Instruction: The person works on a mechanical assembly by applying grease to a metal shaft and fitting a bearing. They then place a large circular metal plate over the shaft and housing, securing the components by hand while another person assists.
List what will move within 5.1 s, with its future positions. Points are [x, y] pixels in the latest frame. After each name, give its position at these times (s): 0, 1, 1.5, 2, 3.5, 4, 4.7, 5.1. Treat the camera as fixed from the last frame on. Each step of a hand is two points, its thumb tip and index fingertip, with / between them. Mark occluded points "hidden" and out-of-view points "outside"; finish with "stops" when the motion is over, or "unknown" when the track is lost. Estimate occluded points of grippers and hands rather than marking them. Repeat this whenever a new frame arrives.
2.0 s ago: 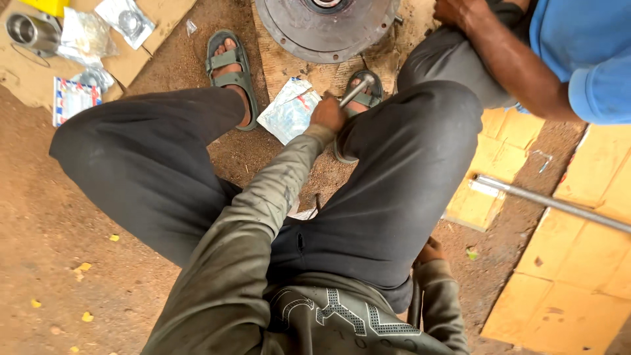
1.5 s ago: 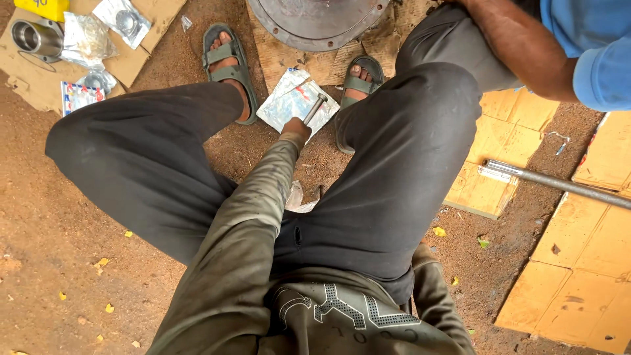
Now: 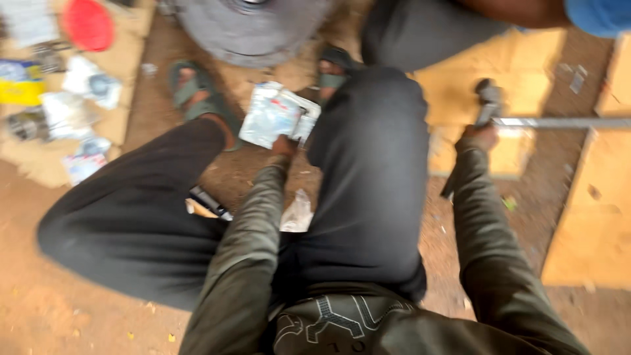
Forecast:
long metal rod with a flat head: [295, 135] [272, 117] outside outside [566, 156] stops
left hand: [300, 136]/[289, 140] [280, 110]/[279, 109] outside [415, 336]/[433, 318] [255, 154]/[249, 137] [331, 117]/outside [281, 172]/[297, 133] [292, 140]/[322, 109]

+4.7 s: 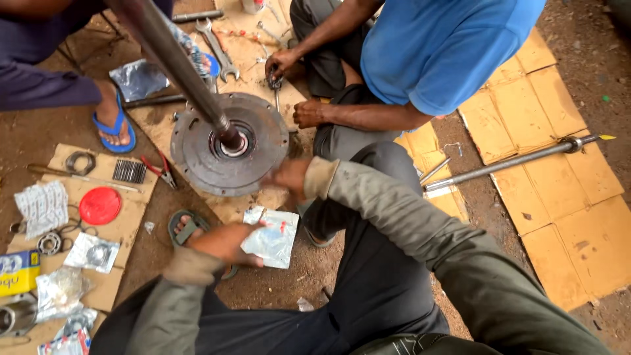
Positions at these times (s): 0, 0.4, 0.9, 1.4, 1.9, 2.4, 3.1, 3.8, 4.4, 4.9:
left hand: [257, 261]/[262, 228] [254, 223]/[268, 196] [232, 213]/[244, 176] [254, 244]/[257, 228] [260, 253]/[257, 232] [263, 257]/[261, 231] [266, 257]/[265, 230] [267, 259]/[263, 232] stops
right hand: [287, 205]/[261, 183] [299, 200]/[283, 179] [295, 204]/[274, 182] [300, 210]/[280, 188] [302, 209]/[279, 190] stops

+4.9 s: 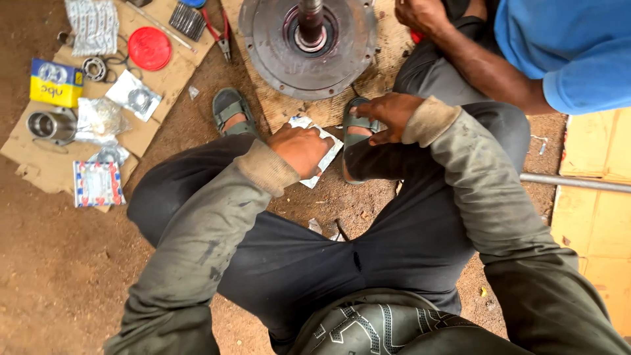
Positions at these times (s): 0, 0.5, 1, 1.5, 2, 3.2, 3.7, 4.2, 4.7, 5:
left hand: [317, 175]/[321, 150] [319, 170]/[325, 152] [351, 147]/[356, 140] [375, 124]/[380, 113] [350, 148]/[350, 148] [341, 147]/[341, 138] [338, 146]/[337, 137] [329, 141]/[326, 143] stops
right hand: [373, 145]/[354, 110] [374, 142]/[358, 110] [379, 136]/[366, 112] [407, 101]/[391, 84] [363, 129]/[349, 103] [357, 122]/[329, 98] [356, 124]/[334, 111] [366, 130]/[350, 116] stops

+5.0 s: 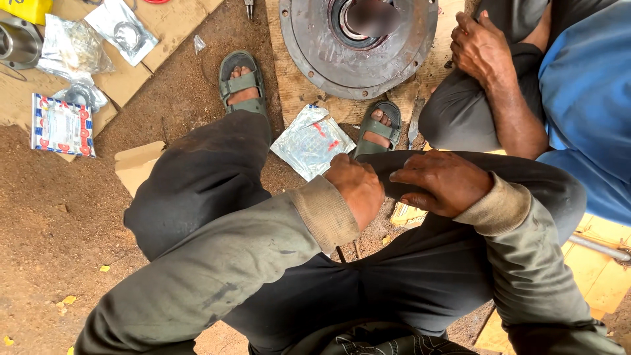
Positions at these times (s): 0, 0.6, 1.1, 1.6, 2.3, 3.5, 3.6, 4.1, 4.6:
left hand: [357, 207]/[357, 197] [359, 203]/[358, 203] [353, 212]/[354, 207] [354, 215]/[355, 214] [355, 214]/[356, 214] [339, 222]/[344, 212] [338, 221]/[346, 210] [345, 226]/[354, 209] [321, 230]/[320, 227]
right hand: [406, 203]/[390, 176] [409, 211]/[393, 182] [411, 226]/[398, 195] [404, 225]/[396, 196] [406, 224]/[399, 193] [402, 284]/[391, 255] [395, 283]/[385, 257] [396, 250]/[395, 233] [385, 234]/[379, 208]

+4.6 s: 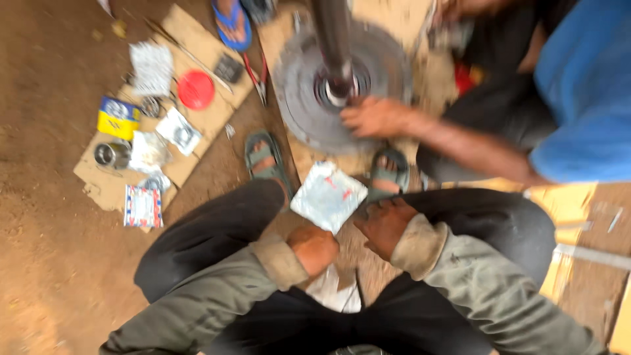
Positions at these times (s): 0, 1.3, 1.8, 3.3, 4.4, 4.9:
left hand: [324, 254]/[325, 252] [363, 255]/[359, 243] [358, 262]/[358, 243] [345, 244]/[344, 240] [348, 263]/[347, 251] [361, 255]/[356, 255]
right hand: [370, 246]/[361, 224] [374, 260]/[368, 241] [371, 264]/[370, 242] [368, 270]/[372, 251] [375, 273]/[369, 246] [356, 190]/[357, 179]

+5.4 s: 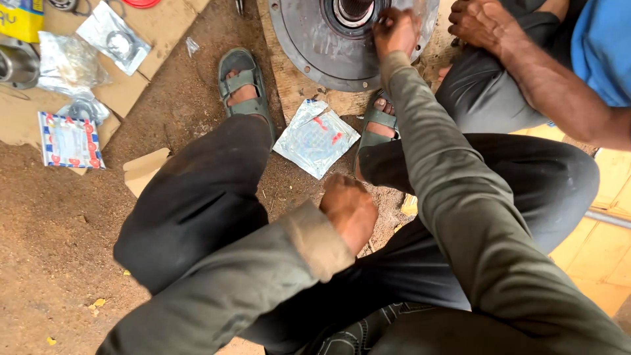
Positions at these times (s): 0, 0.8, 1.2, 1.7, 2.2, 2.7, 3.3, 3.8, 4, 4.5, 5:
white plastic packet with red marks: [315, 138] [315, 138] [315, 138] [315, 138] [315, 138] [315, 138] [305, 132] [310, 158] [308, 183] [311, 200] [311, 200]
left hand: [364, 218]/[357, 223] [359, 220]/[352, 210] [367, 228]/[360, 224] [380, 245]/[381, 240] [349, 256]/[356, 238] [347, 253]/[351, 237] [351, 256]/[353, 235] [352, 257]/[356, 237] [355, 261]/[357, 241] [355, 241]/[356, 232] [356, 246]/[352, 237]

